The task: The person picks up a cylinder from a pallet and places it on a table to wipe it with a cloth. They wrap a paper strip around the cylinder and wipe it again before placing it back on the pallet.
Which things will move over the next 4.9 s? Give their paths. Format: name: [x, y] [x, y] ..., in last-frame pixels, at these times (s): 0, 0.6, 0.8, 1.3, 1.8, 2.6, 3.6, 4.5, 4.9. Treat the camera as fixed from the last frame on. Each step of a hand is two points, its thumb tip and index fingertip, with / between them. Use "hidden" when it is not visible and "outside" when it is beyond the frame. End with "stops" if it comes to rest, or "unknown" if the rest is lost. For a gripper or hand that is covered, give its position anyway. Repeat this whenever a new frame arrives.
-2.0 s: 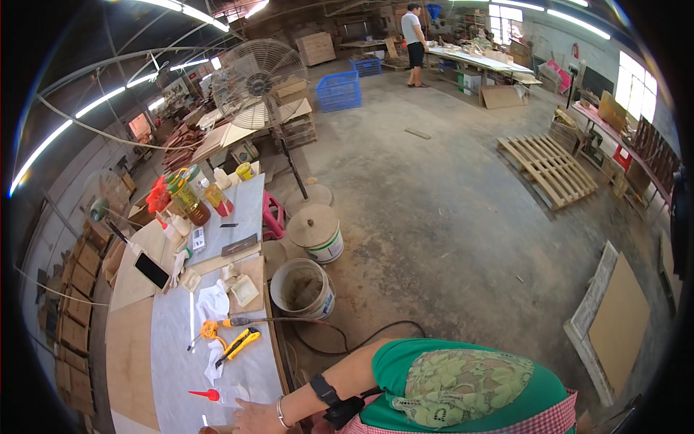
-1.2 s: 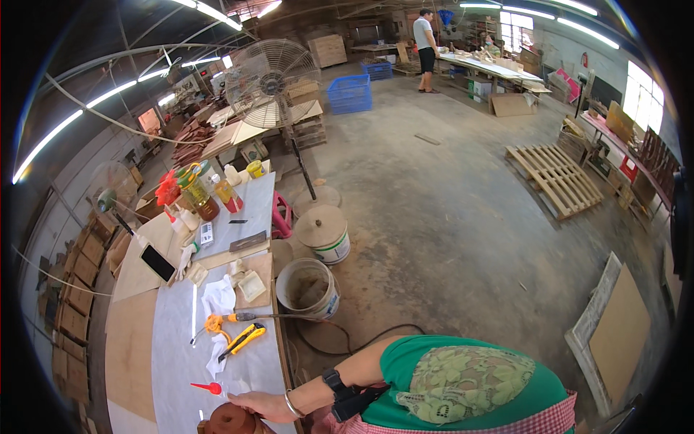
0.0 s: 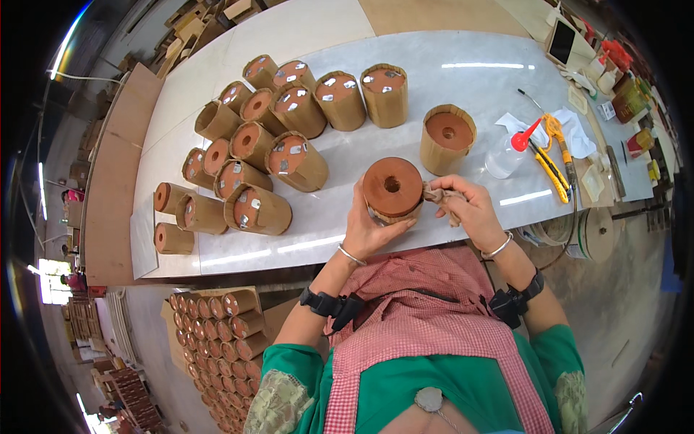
brown cylinder in paper sleeve: [393, 191] [394, 193] [401, 196] [317, 276] outside outside outside outside outside
beige wiping cloth: [439, 197] [433, 190] [422, 200] [393, 226] hidden hidden hidden hidden [330, 296]
left hand: [411, 224]/[375, 174] [394, 194]/[376, 170] [402, 205]/[381, 178] [325, 265]/[304, 244] outside/[301, 429] outside [295, 432]/outside [321, 412]/[323, 420] [343, 372]/[344, 370]
right hand: [442, 194]/[428, 188] [413, 187]/[414, 182] [426, 190]/[425, 178] [369, 217]/[364, 217] [330, 272]/[333, 272] [296, 339]/[300, 330] [301, 344]/[306, 334] [313, 325]/[318, 316] [332, 307]/[327, 294]

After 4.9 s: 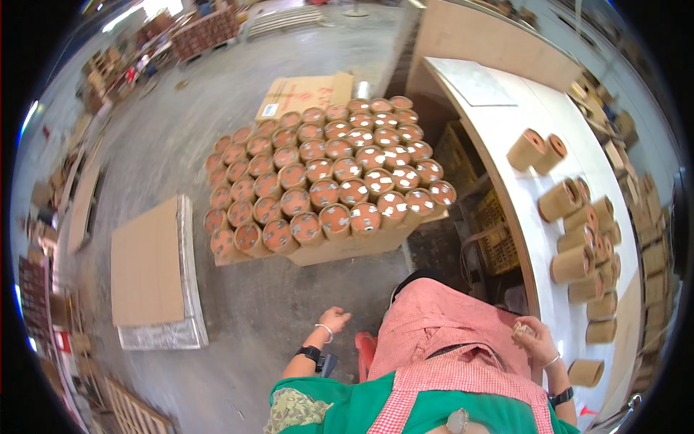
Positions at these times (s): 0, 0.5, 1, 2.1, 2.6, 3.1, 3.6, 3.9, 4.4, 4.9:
brown cylinder in paper sleeve: [586, 372] [586, 372] [586, 372] [576, 343] [572, 340] [565, 342] [560, 339] [558, 331] stops
beige wiping cloth: [524, 330] [551, 381] [551, 383] [574, 369] [574, 360] [603, 357] [584, 346] [578, 332] stops
left hand: [350, 314]/[342, 310] [483, 300]/[483, 288] [575, 377]/[601, 356] [571, 361]/[593, 325] [566, 360]/[588, 325] [555, 364]/[578, 327] [551, 359]/[574, 328] [552, 353]/[569, 319] [555, 350]/[571, 317] [556, 353]/[574, 316]
right hand: [517, 334]/[517, 324] [551, 376]/[551, 372] [553, 379]/[552, 376] [578, 368]/[585, 359] [575, 355]/[585, 345] [597, 362]/[608, 350] [575, 361]/[584, 346] [571, 341]/[580, 337] stops

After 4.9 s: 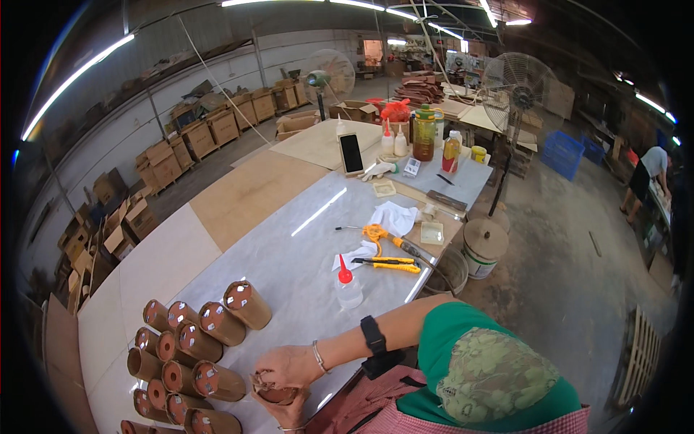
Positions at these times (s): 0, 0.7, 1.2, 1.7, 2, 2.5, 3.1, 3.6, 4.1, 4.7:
brown cylinder in paper sleeve: [276, 387] [277, 385] [285, 381] [287, 378] [288, 377] [286, 377] [286, 378] [287, 380] [285, 380] [285, 372]
beige wiping cloth: [264, 381] [270, 372] [284, 381] [287, 381] [278, 357] [278, 375] [284, 377] [267, 373] [269, 372] [280, 357]
left hand: [302, 390]/[254, 378] [303, 389]/[257, 378] [313, 385]/[266, 375] [315, 385]/[267, 371] [316, 383]/[266, 372] [315, 383]/[267, 370] [316, 385]/[265, 374] [313, 382]/[266, 374] [314, 383]/[267, 373] [312, 375]/[263, 363]
right hand: [278, 385]/[267, 377] [288, 379]/[278, 371] [301, 380]/[291, 375] [302, 372]/[290, 372] [289, 350]/[285, 344] [296, 371]/[289, 368] [302, 375]/[290, 374] [274, 369]/[266, 367] [281, 366]/[272, 363] [290, 353]/[287, 349]

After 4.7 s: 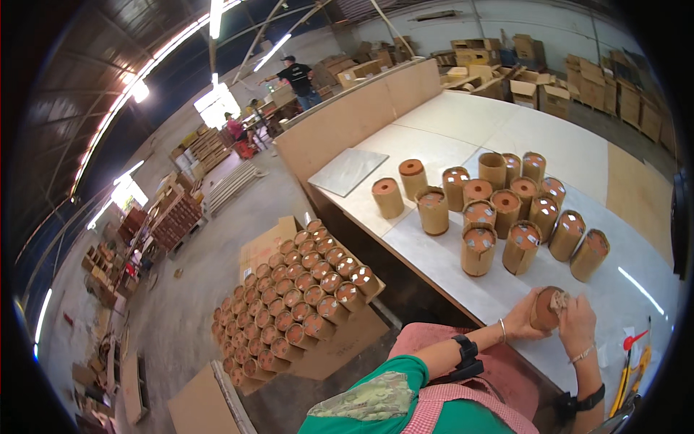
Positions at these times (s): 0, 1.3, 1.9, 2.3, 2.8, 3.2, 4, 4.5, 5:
brown cylinder in paper sleeve: [545, 309] [551, 317] [536, 324] [541, 312] [529, 315] [529, 316] [539, 315] [538, 315] [532, 315]
beige wiping cloth: [560, 302] [573, 327] [555, 304] [533, 305] [531, 298] [531, 301] [549, 298] [546, 295] [540, 282]
left hand: [546, 336]/[550, 286] [547, 289]/[556, 297] [534, 305]/[513, 300] [541, 334]/[552, 299] [535, 343]/[544, 299] [532, 343]/[541, 311] [535, 342]/[538, 294] stops
right hand: [564, 311]/[568, 307] [576, 330]/[576, 328] [562, 310]/[565, 304] [541, 308]/[539, 297] [538, 306]/[539, 297] [533, 312]/[538, 300] [558, 313]/[559, 305] [548, 307]/[552, 297] [536, 301]/[538, 293]

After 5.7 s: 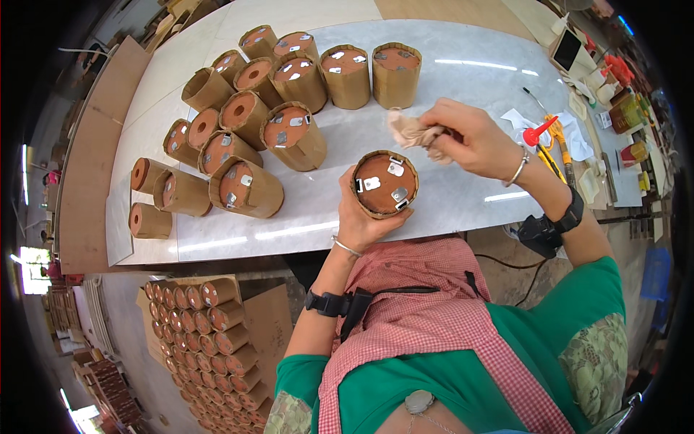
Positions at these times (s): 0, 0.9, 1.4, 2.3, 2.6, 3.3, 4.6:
brown cylinder in paper sleeve: [385, 184] [383, 188] [382, 188] [381, 186] [386, 192] [387, 205] [366, 191]
beige wiping cloth: [416, 133] [371, 167] [372, 164] [448, 196] [431, 208] [441, 219] [429, 182]
left hand: [409, 213]/[362, 165] [404, 209]/[361, 166] [406, 212]/[360, 165] [406, 214]/[362, 165] [413, 222]/[363, 166] [392, 211]/[375, 167] [372, 217]/[355, 163]
right hand: [439, 139]/[426, 125] [387, 173]/[379, 162] [382, 176]/[376, 162] [443, 198]/[445, 180] [421, 218]/[420, 175] [411, 229]/[421, 177] [425, 192]/[417, 161]

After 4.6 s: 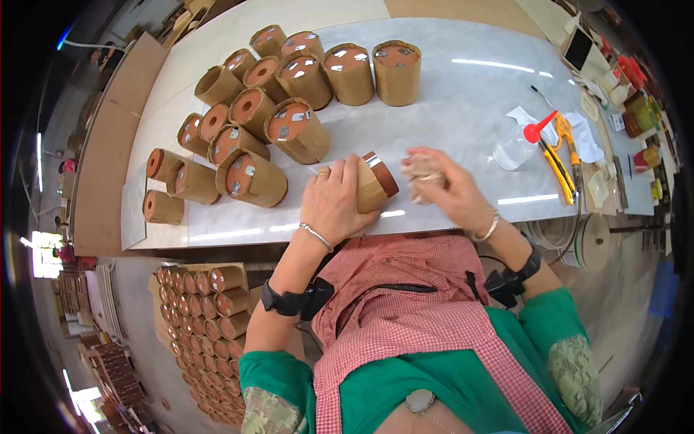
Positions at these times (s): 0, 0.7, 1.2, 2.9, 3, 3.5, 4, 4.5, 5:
brown cylinder in paper sleeve: [364, 184] [369, 199] [374, 196] [371, 219] [369, 220] [368, 220] [360, 223] [365, 221] [369, 226]
beige wiping cloth: [423, 176] [373, 164] [395, 193] [414, 197] [419, 198] [423, 222] [411, 221] [399, 204] [406, 219]
left hand: [370, 210]/[353, 157] [373, 220]/[366, 172] [383, 225]/[367, 175] [376, 245]/[353, 195] [374, 246]/[345, 196] [384, 257]/[340, 200] [379, 261]/[329, 205] [381, 259]/[337, 202] [387, 256]/[345, 201]
right hand: [419, 186]/[412, 156] [364, 155]/[366, 165] [395, 163]/[387, 152] [395, 168]/[388, 174] [401, 169]/[393, 177] [402, 214]/[390, 197] [388, 222]/[383, 193] [380, 209]/[399, 203] [374, 224]/[382, 192]

